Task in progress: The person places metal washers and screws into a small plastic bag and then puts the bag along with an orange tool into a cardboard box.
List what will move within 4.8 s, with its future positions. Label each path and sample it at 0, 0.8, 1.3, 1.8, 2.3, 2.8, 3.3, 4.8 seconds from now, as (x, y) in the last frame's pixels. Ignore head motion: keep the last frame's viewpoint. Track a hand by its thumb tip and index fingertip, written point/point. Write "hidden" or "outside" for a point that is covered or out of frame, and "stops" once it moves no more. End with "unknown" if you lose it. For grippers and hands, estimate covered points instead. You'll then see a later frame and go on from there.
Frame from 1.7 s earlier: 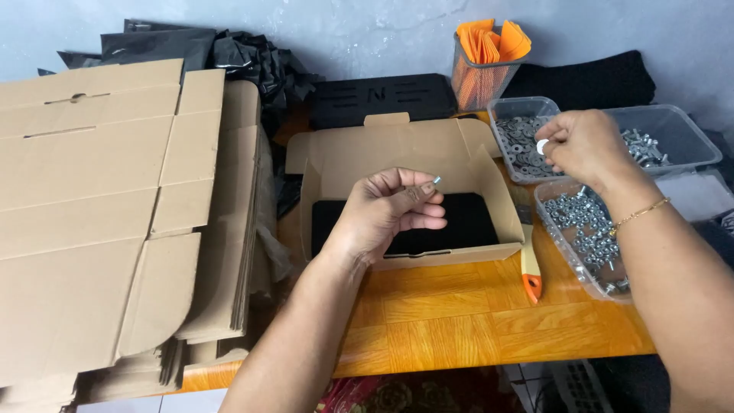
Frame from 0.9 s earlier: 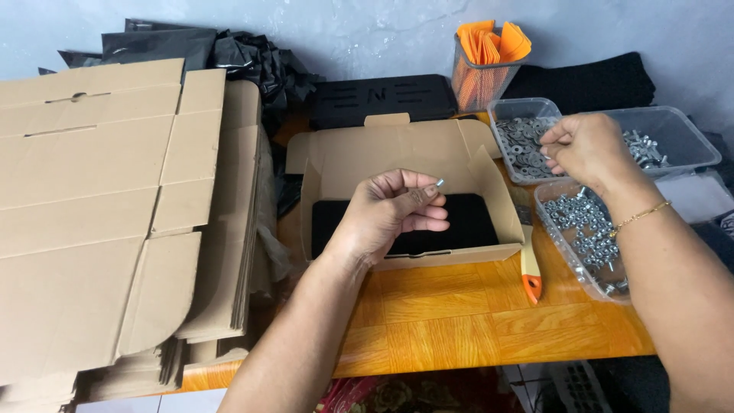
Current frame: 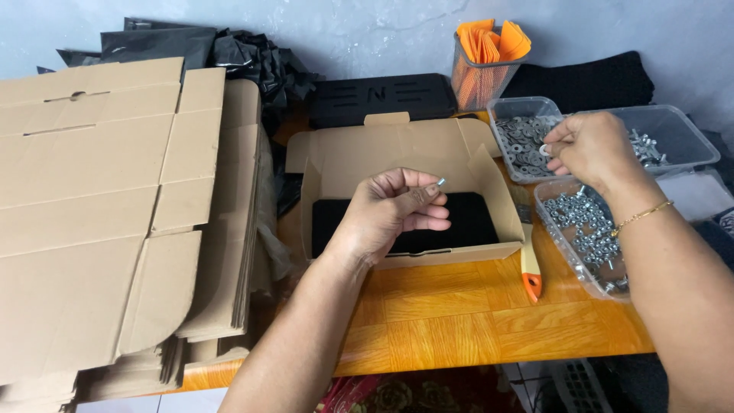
small silver screw: (440, 181) (440, 182) (441, 182) (442, 185) (452, 190) (443, 189) stops
flat metal washer: (545, 150) (546, 152) (549, 146) (551, 140) (460, 183) (447, 187) (445, 189) (439, 187)
right hand: (546, 150)/(544, 146) (543, 151)/(548, 145) (543, 144)/(548, 140) (553, 136)/(547, 132) (466, 182)/(458, 169) (450, 187)/(442, 177) (451, 182)/(447, 171) (598, 239)/(599, 228)

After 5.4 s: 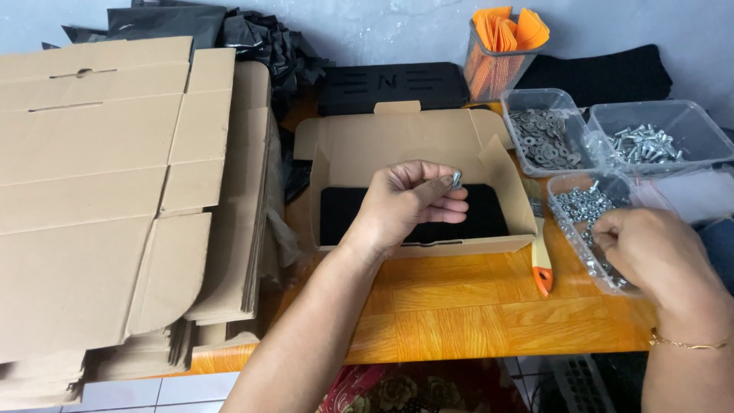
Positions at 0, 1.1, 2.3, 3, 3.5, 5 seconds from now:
small silver screw: (455, 180) (455, 180) (461, 189) (458, 196) hidden hidden
small silver nut: hidden (457, 178) (464, 188) (461, 196) hidden hidden
left hand: (452, 180)/(459, 181) (452, 182)/(460, 180) (458, 191)/(464, 196) (455, 201)/(462, 200) stops
right hand: (621, 242)/(609, 258) (456, 172)/(455, 166) (468, 195)/(464, 182) (463, 202)/(458, 189) (461, 202)/(463, 204) (462, 194)/(456, 199)

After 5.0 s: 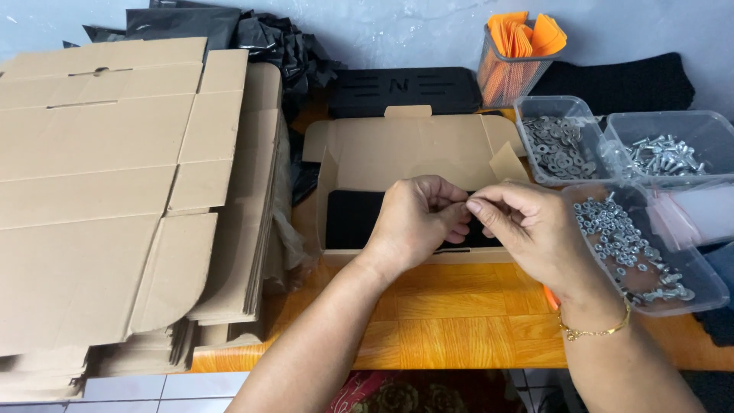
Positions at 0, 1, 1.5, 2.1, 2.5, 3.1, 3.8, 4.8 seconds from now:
right hand: (472, 203)/(466, 207) (484, 198)/(481, 230) (484, 197)/(482, 221) (479, 209)/(484, 213) (477, 205)/(475, 201) (480, 210)/(469, 195) (483, 207)/(473, 205) (482, 214)/(477, 207)

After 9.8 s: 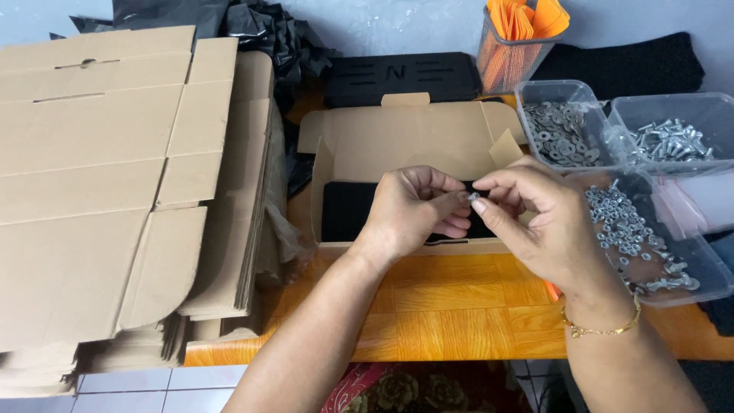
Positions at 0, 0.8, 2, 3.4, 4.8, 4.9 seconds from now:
left hand: (468, 197)/(466, 197) (468, 197)/(465, 196) (467, 194)/(465, 196) (462, 186)/(469, 200) (473, 188)/(483, 207) (472, 190)/(481, 208)
right hand: (477, 201)/(476, 188) (475, 204)/(477, 188) (472, 207)/(472, 194) (464, 213)/(477, 186) (487, 195)/(486, 189) (484, 197)/(486, 196)

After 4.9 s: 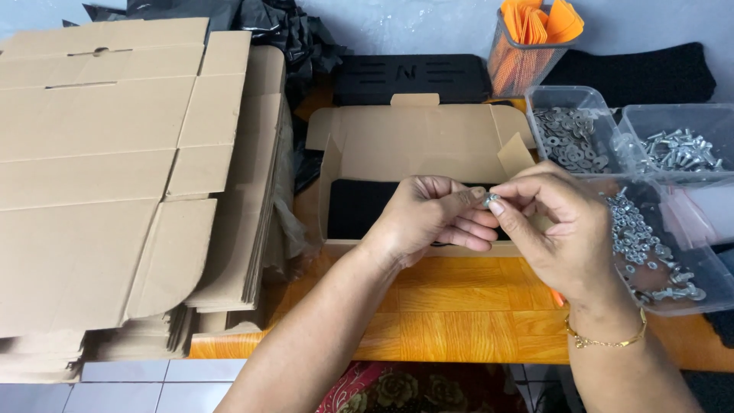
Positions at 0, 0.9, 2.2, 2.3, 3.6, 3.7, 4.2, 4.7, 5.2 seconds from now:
right hand: (496, 198)/(499, 198) (482, 215)/(491, 194) (483, 208)/(490, 207) (482, 212)/(490, 195) (486, 209)/(488, 203) (483, 208)/(495, 208) (484, 213)/(487, 194) (488, 208)/(485, 198) (484, 206)/(492, 209)

